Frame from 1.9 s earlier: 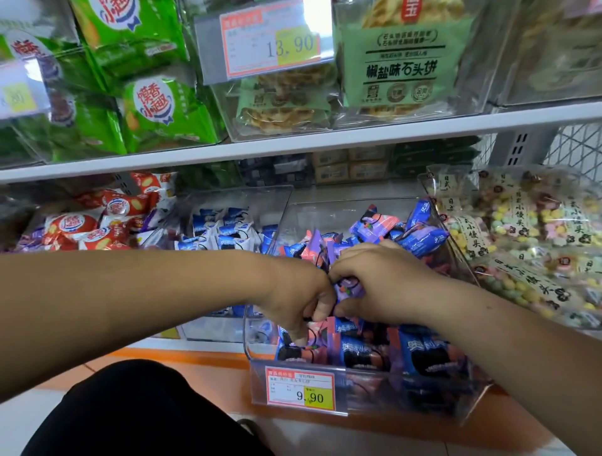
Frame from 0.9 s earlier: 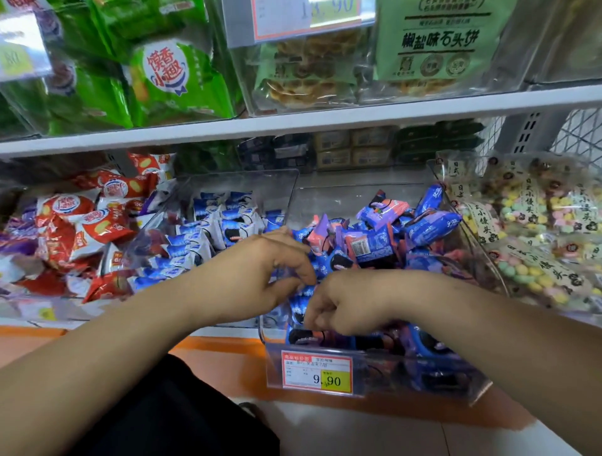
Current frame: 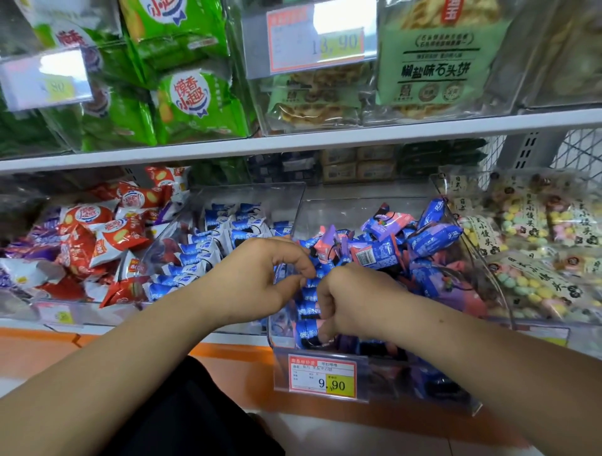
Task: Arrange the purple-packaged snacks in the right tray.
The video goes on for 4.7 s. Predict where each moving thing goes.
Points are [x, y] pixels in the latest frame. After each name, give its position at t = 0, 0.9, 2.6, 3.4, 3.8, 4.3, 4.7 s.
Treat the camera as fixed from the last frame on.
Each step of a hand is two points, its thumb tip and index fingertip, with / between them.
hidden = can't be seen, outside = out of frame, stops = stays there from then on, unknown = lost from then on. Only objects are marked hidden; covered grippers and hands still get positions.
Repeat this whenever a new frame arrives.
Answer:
purple-blue cookie packet: hidden [348, 272] [370, 260] [379, 259] [380, 262] [369, 259] [341, 244]
left hand: [301, 278]/[312, 278] [332, 238]/[336, 221] [326, 348]/[320, 331] [316, 330]/[321, 319] [316, 324]/[319, 323] [334, 274]/[335, 236] [329, 261]/[314, 251]
right hand: [320, 338]/[326, 316] [339, 282]/[361, 262] [362, 277]/[358, 260] [369, 276]/[359, 242] [368, 280]/[373, 255] [357, 280]/[359, 243] [361, 276]/[354, 250]

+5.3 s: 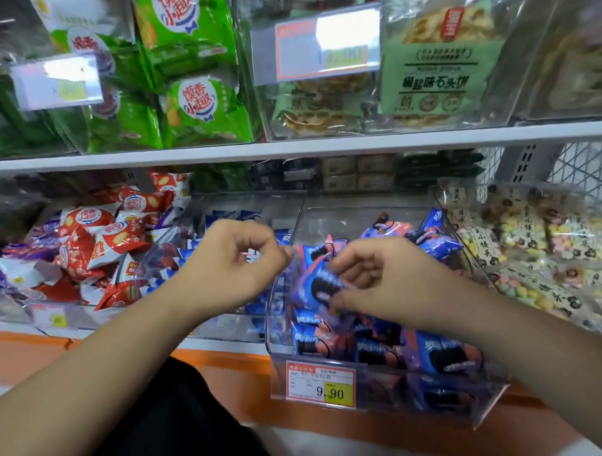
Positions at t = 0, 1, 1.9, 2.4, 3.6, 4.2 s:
purple-blue cookie packet: hidden hidden [315, 290] [312, 335] [347, 322] [357, 322]
left hand: [295, 250]/[276, 275] [307, 262]/[313, 263] [308, 301]/[330, 263] [311, 292]/[329, 289] [295, 354]/[309, 338] [314, 351]/[312, 340]
right hand: [329, 308]/[329, 278] [339, 280]/[329, 272] [332, 295]/[331, 286] [332, 323]/[330, 321] [363, 305]/[358, 308] [377, 302]/[367, 306]

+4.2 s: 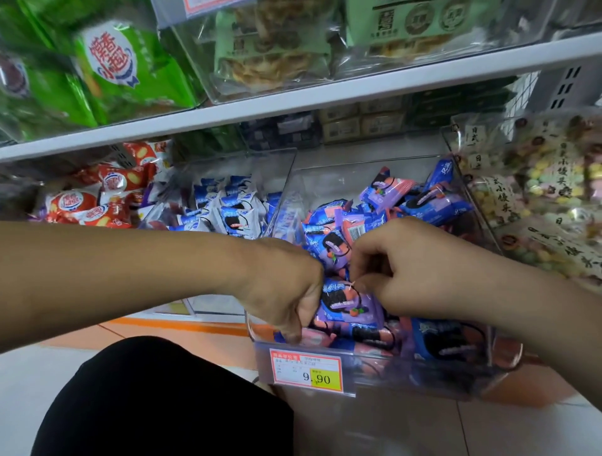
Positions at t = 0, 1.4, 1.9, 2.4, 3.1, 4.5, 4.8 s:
purple-blue cookie packet: hidden hidden hidden hidden [332, 239] [333, 188] [317, 197]
purple-blue cookie packet: [362, 226] [362, 226] [362, 226] [363, 224] [364, 223] [372, 172] [359, 190]
left hand: [304, 331]/[303, 318] [294, 324]/[298, 316] [325, 323]/[309, 316] [298, 325]/[293, 304] [310, 243]/[305, 242] [331, 197]/[344, 174] [316, 210]/[328, 169]
right hand: [369, 280]/[357, 286] [365, 334]/[356, 335] [354, 284]/[348, 282] [347, 248]/[340, 252] [367, 218]/[366, 197] [375, 181]/[366, 152] [363, 199]/[362, 186]

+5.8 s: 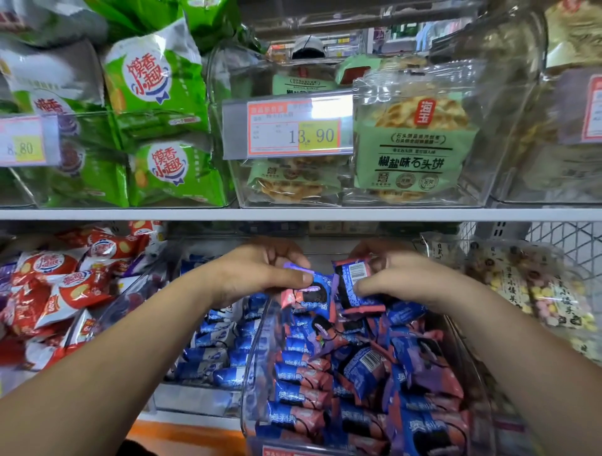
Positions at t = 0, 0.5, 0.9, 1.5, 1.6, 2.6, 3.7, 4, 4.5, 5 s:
purple-blue cookie packet: [310, 291] [309, 277] [302, 287] [309, 286] [313, 286] [315, 273] hidden hidden hidden hidden
purple-blue cookie packet: [357, 284] [356, 276] [355, 300] [361, 280] [353, 281] [327, 259] hidden hidden hidden hidden
purple-blue cookie packet: hidden hidden hidden hidden hidden hidden [337, 322] [325, 311] [328, 304] [317, 292]
left hand: [308, 282]/[309, 273] [307, 280]/[308, 266] [305, 290]/[301, 279] [306, 296]/[313, 282] [312, 293]/[321, 279] [287, 280]/[291, 255] [331, 337]/[334, 310] [324, 334]/[334, 288] [289, 285]/[307, 274] [310, 300]/[308, 286]
right hand: [359, 293]/[351, 272] [352, 282]/[351, 262] [341, 302]/[342, 296] [353, 311]/[361, 279] [351, 313]/[364, 265] [320, 276]/[328, 256] [342, 285]/[340, 270] [337, 294]/[336, 267] [343, 305]/[332, 286] [339, 303]/[328, 279]

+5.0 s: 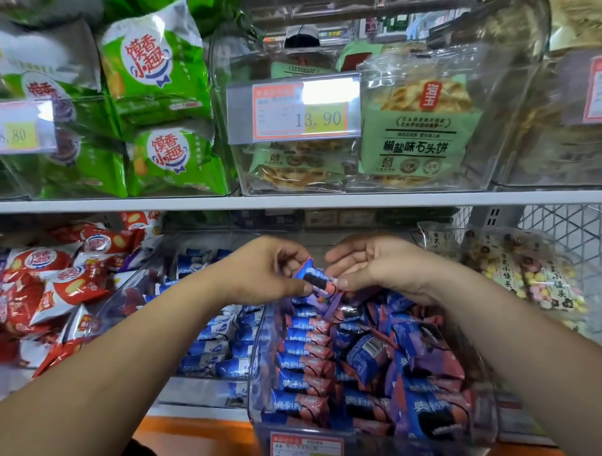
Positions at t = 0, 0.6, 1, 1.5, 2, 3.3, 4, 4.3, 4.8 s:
purple-blue cookie packet: [318, 281] [303, 286] hidden hidden hidden hidden hidden hidden hidden
purple-blue cookie packet: [366, 356] [366, 356] [370, 351] [326, 291] [308, 273] [318, 306] [316, 322] stops
purple-blue cookie packet: hidden hidden hidden [356, 287] [368, 253] [363, 270] [349, 291] [315, 283] [316, 291]
left hand: [312, 289]/[310, 276] [291, 296]/[297, 279] [375, 370]/[357, 338] [309, 306]/[340, 274] [310, 294]/[330, 253] [313, 307]/[314, 294] [297, 279]/[314, 275] [327, 305]/[323, 284] [318, 304]/[318, 290]
right hand: [340, 291]/[329, 268] [314, 292]/[319, 285] [350, 282]/[345, 278] [355, 306]/[349, 267] [361, 245]/[357, 243] [365, 278]/[365, 257] [343, 289]/[347, 271] [340, 265]/[334, 273] [329, 296]/[336, 290]

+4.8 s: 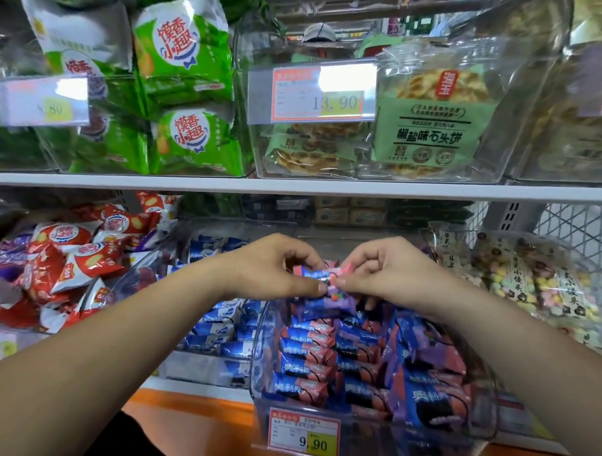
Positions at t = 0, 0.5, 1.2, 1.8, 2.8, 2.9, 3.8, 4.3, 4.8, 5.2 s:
purple-blue cookie packet: [323, 278] [314, 306] hidden hidden hidden hidden hidden hidden hidden hidden
purple-blue cookie packet: hidden hidden [359, 298] [358, 270] [303, 315] [303, 318] hidden hidden hidden hidden
purple-blue cookie packet: hidden hidden hidden hidden [417, 291] [417, 291] [417, 291] [426, 279] [302, 287] [275, 297]
purple-blue cookie packet: hidden [415, 265] [415, 265] [415, 265] [415, 265] [415, 265] [419, 268] [439, 248] [363, 305] [358, 307]
left hand: [324, 291]/[325, 278] [304, 305]/[307, 294] [350, 291]/[358, 278] [360, 279]/[353, 265] [298, 328]/[298, 306] [295, 329]/[293, 308] [390, 296]/[407, 290] [427, 299]/[410, 277] [321, 310]/[329, 270] [294, 319]/[312, 287]
right hand: [335, 284]/[343, 280] [345, 308]/[325, 286] [391, 281]/[388, 263] [369, 265]/[367, 254] [310, 324]/[315, 308] [307, 326]/[324, 309] [424, 262]/[417, 255] [457, 230]/[449, 227] [360, 280]/[374, 279] [353, 310]/[363, 274]

